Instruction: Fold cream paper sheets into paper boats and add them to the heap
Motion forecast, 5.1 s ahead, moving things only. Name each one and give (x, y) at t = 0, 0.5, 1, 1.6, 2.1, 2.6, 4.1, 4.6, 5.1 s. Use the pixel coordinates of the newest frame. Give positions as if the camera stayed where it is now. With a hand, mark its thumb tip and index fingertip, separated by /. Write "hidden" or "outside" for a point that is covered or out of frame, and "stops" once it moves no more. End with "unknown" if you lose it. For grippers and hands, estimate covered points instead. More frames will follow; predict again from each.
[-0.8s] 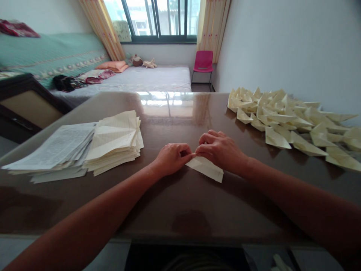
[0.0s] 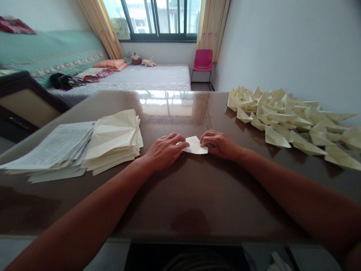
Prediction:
left hand: (182, 150)/(187, 147) (187, 156)/(182, 158) (183, 156)/(176, 143) (181, 153)/(182, 155) (181, 145)/(182, 147) (182, 144)/(181, 144) (187, 154)/(199, 149) (182, 154)/(186, 151) (181, 151)/(185, 149)
right hand: (206, 148)/(203, 150) (210, 156)/(198, 144) (207, 159)/(207, 146) (207, 156)/(207, 154) (203, 145)/(206, 149) (203, 146)/(208, 148) (205, 150)/(205, 151) (212, 157)/(210, 159) (202, 152)/(204, 153)

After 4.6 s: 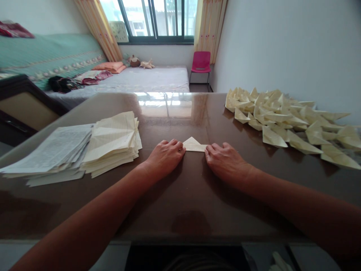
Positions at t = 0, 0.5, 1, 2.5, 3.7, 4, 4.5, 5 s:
folded cream paper sheet: (193, 145) (191, 145) (192, 145) (188, 169) (187, 159) (190, 148) (190, 155) (192, 157)
left hand: (180, 155)/(185, 152) (179, 152)/(184, 150) (182, 151)/(182, 150) (188, 161)/(183, 158) (190, 149)/(191, 148) (184, 152)/(185, 137) (191, 155)/(184, 150) (192, 156)/(189, 154)
right hand: (211, 158)/(208, 159) (201, 153)/(203, 153) (202, 151)/(203, 151) (196, 157)/(193, 154) (198, 148)/(204, 153) (202, 143)/(207, 149) (195, 156)/(185, 146) (198, 154)/(193, 152)

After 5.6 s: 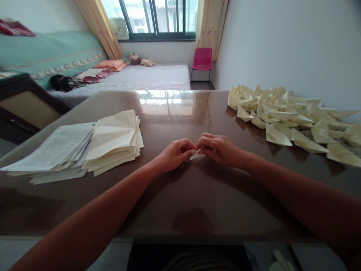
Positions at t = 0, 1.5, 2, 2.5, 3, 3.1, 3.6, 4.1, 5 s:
folded cream paper sheet: (196, 154) (198, 151) (196, 141) (193, 140) (193, 135) (194, 134) (194, 135) (190, 139) (190, 148)
left hand: (197, 153)/(195, 153) (195, 152)/(190, 157) (186, 147)/(180, 154) (184, 146)/(179, 154) (183, 141)/(179, 147) (184, 140)/(181, 148) (185, 135)/(181, 145) (190, 144)/(189, 131) (189, 144)/(196, 137)
right hand: (201, 152)/(198, 152) (202, 146)/(195, 143) (210, 131)/(210, 133) (206, 139)/(204, 139) (205, 135)/(209, 141) (206, 133)/(213, 141) (204, 134)/(209, 144) (200, 139)/(204, 151) (196, 150)/(195, 140)

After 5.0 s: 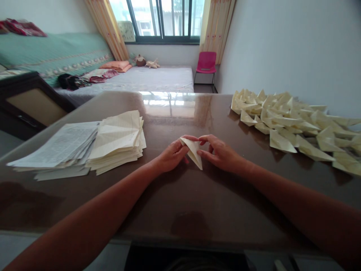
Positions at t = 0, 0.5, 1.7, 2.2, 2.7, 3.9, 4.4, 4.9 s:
folded cream paper sheet: (193, 151) (199, 157) (201, 159) stops
left hand: (192, 146)/(199, 140) (196, 157)/(202, 147) (193, 163)/(194, 165) (194, 165)/(195, 164) (196, 166)/(196, 165) (195, 168)/(201, 167) (195, 169)/(203, 166) (195, 163)/(199, 163)
right hand: (199, 153)/(198, 143) (201, 157)/(195, 137) (214, 158)/(202, 156) (202, 161)/(202, 160) (201, 156)/(197, 155) (206, 158)/(201, 153) (205, 161)/(198, 156) (209, 171)/(204, 160)

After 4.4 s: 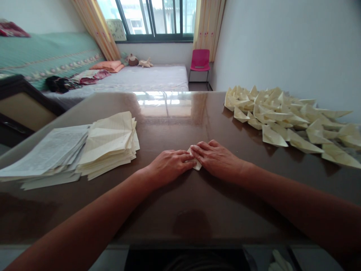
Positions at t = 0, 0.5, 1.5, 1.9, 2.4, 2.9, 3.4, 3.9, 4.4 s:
folded cream paper sheet: (196, 159) (196, 157) (194, 158) (195, 159) (195, 159) (194, 158) (194, 157) (191, 159) (190, 151)
left hand: (190, 168)/(197, 165) (189, 163)/(194, 162) (188, 152)/(188, 146) (192, 157)/(192, 156) (190, 163)/(192, 158) (188, 163)/(192, 158) (189, 162)/(188, 162) (186, 156)/(185, 159) (186, 147)/(188, 142)
right hand: (199, 160)/(193, 155) (203, 169)/(199, 159) (197, 151)/(197, 146) (196, 150)/(194, 151) (195, 152)/(194, 153) (210, 162)/(197, 154) (197, 152)/(198, 148) (191, 153)/(192, 150) (190, 146)/(189, 142)

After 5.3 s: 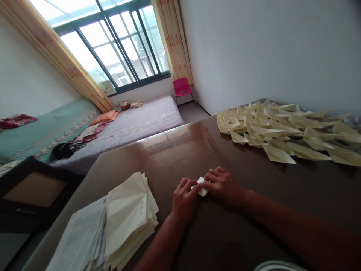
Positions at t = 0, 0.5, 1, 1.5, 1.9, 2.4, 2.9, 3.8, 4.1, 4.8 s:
left hand: (200, 190)/(204, 187) (198, 192)/(203, 192) (196, 184)/(199, 178) (199, 188)/(204, 185) (200, 198)/(204, 187) (200, 200)/(201, 189) (199, 194)/(201, 190) (200, 189)/(203, 185) (199, 184)/(196, 177) (199, 184)/(198, 175)
right hand: (206, 188)/(203, 186) (210, 190)/(208, 193) (209, 185)/(207, 181) (208, 185)/(206, 185) (213, 195)/(206, 188) (219, 198)/(216, 198) (210, 189)/(203, 183) (207, 186)/(207, 187) (206, 180)/(206, 186) (205, 177)/(204, 176)

